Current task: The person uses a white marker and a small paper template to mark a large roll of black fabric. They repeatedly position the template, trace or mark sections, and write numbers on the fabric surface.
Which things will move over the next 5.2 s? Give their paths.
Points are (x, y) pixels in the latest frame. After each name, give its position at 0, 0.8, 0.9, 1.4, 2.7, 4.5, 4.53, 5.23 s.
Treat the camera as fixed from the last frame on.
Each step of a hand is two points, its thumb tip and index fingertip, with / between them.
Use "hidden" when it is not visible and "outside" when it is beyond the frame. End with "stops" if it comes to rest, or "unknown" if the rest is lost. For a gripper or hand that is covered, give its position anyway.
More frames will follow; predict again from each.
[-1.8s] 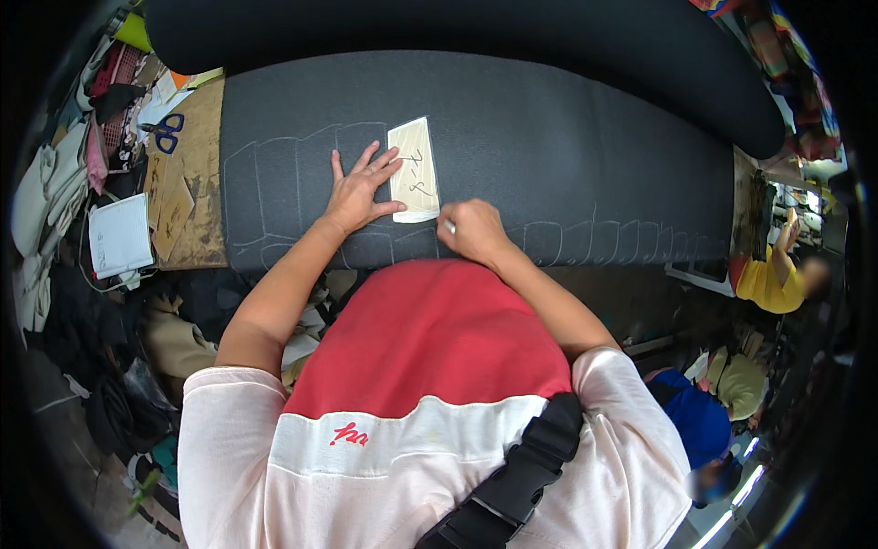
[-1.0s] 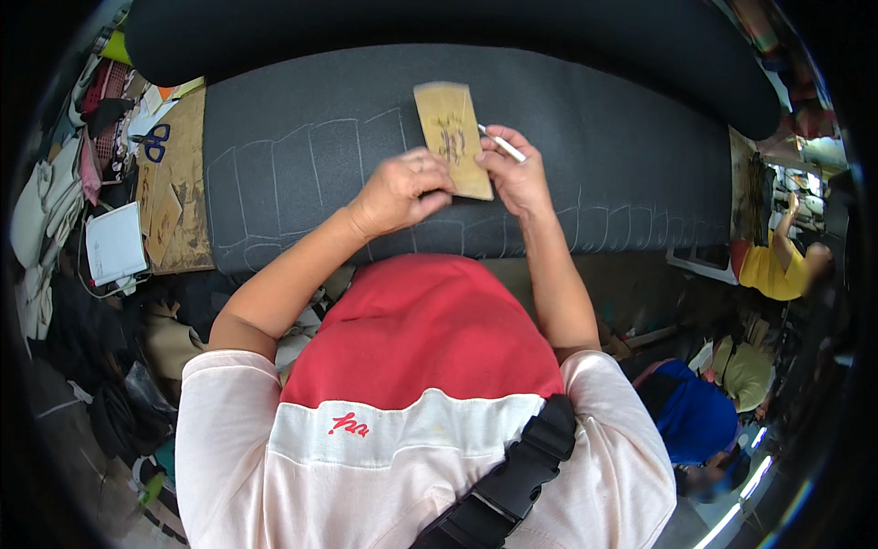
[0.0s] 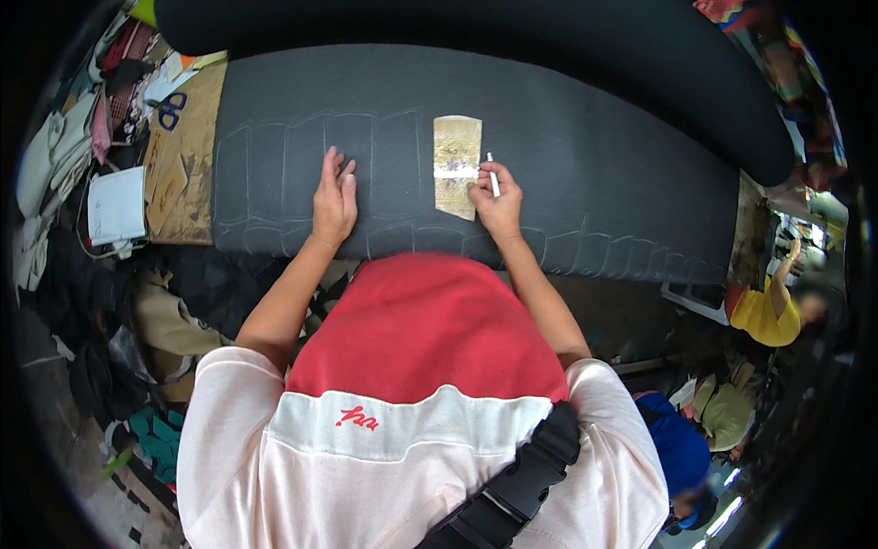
small paper template: (457, 166) (441, 170) (441, 169) (441, 167) (485, 176) (518, 176) stops
white marker pencil: (492, 174) (440, 118) (443, 119) (469, 224) (516, 147) (561, 183) (565, 173) (546, 196)
left hand: (349, 173)/(328, 142) (434, 196)/(437, 148) unknown
right hand: (470, 185)/(478, 167) (433, 119)/(434, 115) (440, 118)/(443, 114) (460, 212)/(464, 209) (499, 138)/(498, 136) (550, 176)/(551, 164) (557, 166)/(559, 157) (543, 189)/(545, 189)

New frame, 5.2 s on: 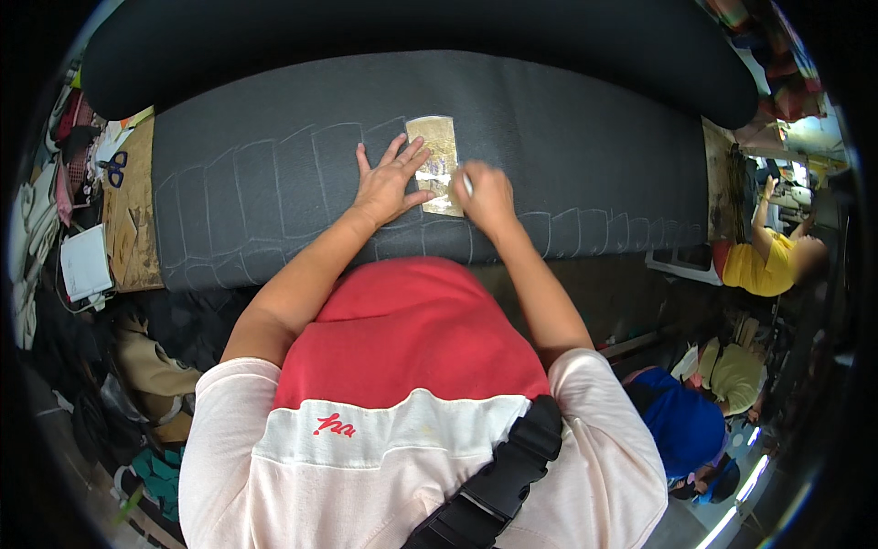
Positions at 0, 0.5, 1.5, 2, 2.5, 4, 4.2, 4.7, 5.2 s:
small paper template: (435, 166) (431, 164) (198, 230) (216, 226) (206, 224) (116, 176) (185, 165) (356, 215) (356, 215)
white marker pencil: (466, 183) (484, 197) (327, 186) (241, 202) (194, 206) (143, 189) (147, 187) (259, 137) (511, 131)
left hand: (430, 197)/(427, 153) (422, 195)/(418, 149) (193, 261)/(180, 232) (209, 249)/(186, 238) (178, 268)/(171, 248) (98, 184)/(91, 171) (150, 172)/(142, 153) (215, 104)/(254, 102) (471, 96)/(477, 89)
right hand: (460, 176)/(465, 175) (477, 192)/(480, 183) (312, 194)/(319, 196) (229, 208)/(237, 202) (187, 217)/(194, 213) (145, 200)/(145, 177) (149, 199)/(150, 172) (254, 152)/(272, 112) (507, 138)/(523, 107)

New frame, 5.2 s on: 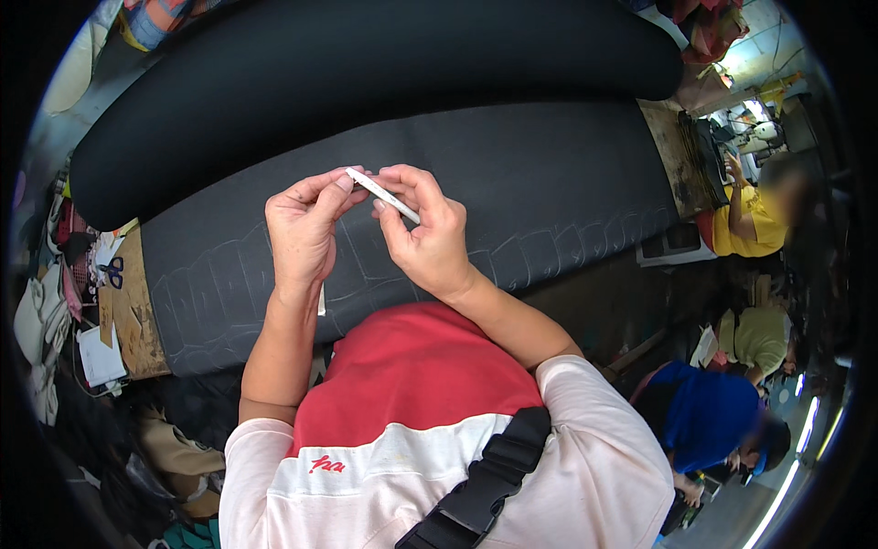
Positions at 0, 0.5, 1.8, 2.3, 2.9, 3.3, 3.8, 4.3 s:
white marker pencil: (383, 195) (400, 185) (386, 165) (376, 208) (378, 227) (380, 216) (384, 194) (375, 195)
left hand: (341, 178)/(348, 169) (360, 166)/(366, 158) (357, 187)/(354, 200) (378, 192)/(350, 139) (378, 210)/(355, 161) (379, 197)/(368, 170) (358, 186)/(354, 162) (362, 191)/(359, 177)
right hand: (382, 202)/(384, 172) (397, 190)/(399, 168) (395, 181)/(385, 161) (384, 190)/(383, 158) (384, 196)/(381, 199) (381, 196)/(389, 198) (381, 196)/(385, 186) (383, 198)/(382, 185)

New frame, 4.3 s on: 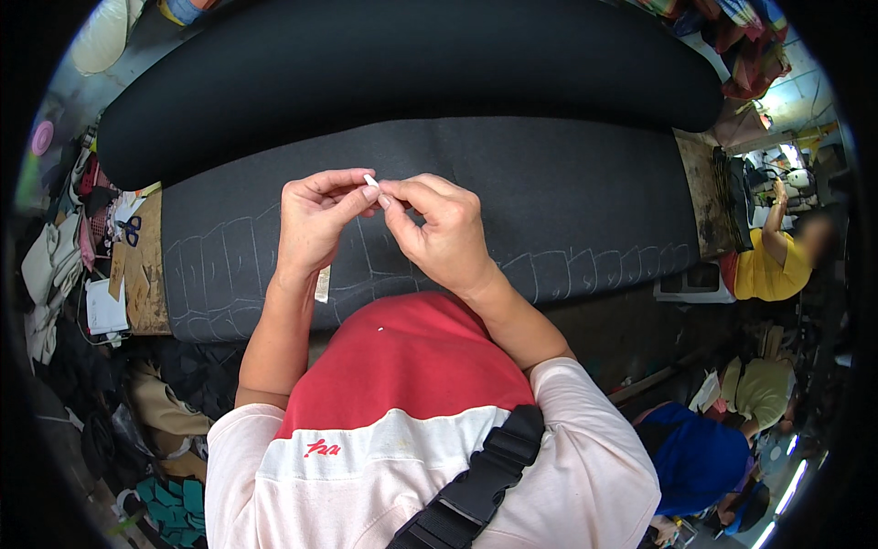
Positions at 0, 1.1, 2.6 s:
white marker pencil: (383, 194) (389, 191) (245, 229)
left hand: (370, 188)/(370, 173) (369, 183)/(368, 165) (207, 255)/(206, 237)
right hand: (389, 197)/(389, 185) (394, 196)/(394, 185) (236, 218)/(236, 220)

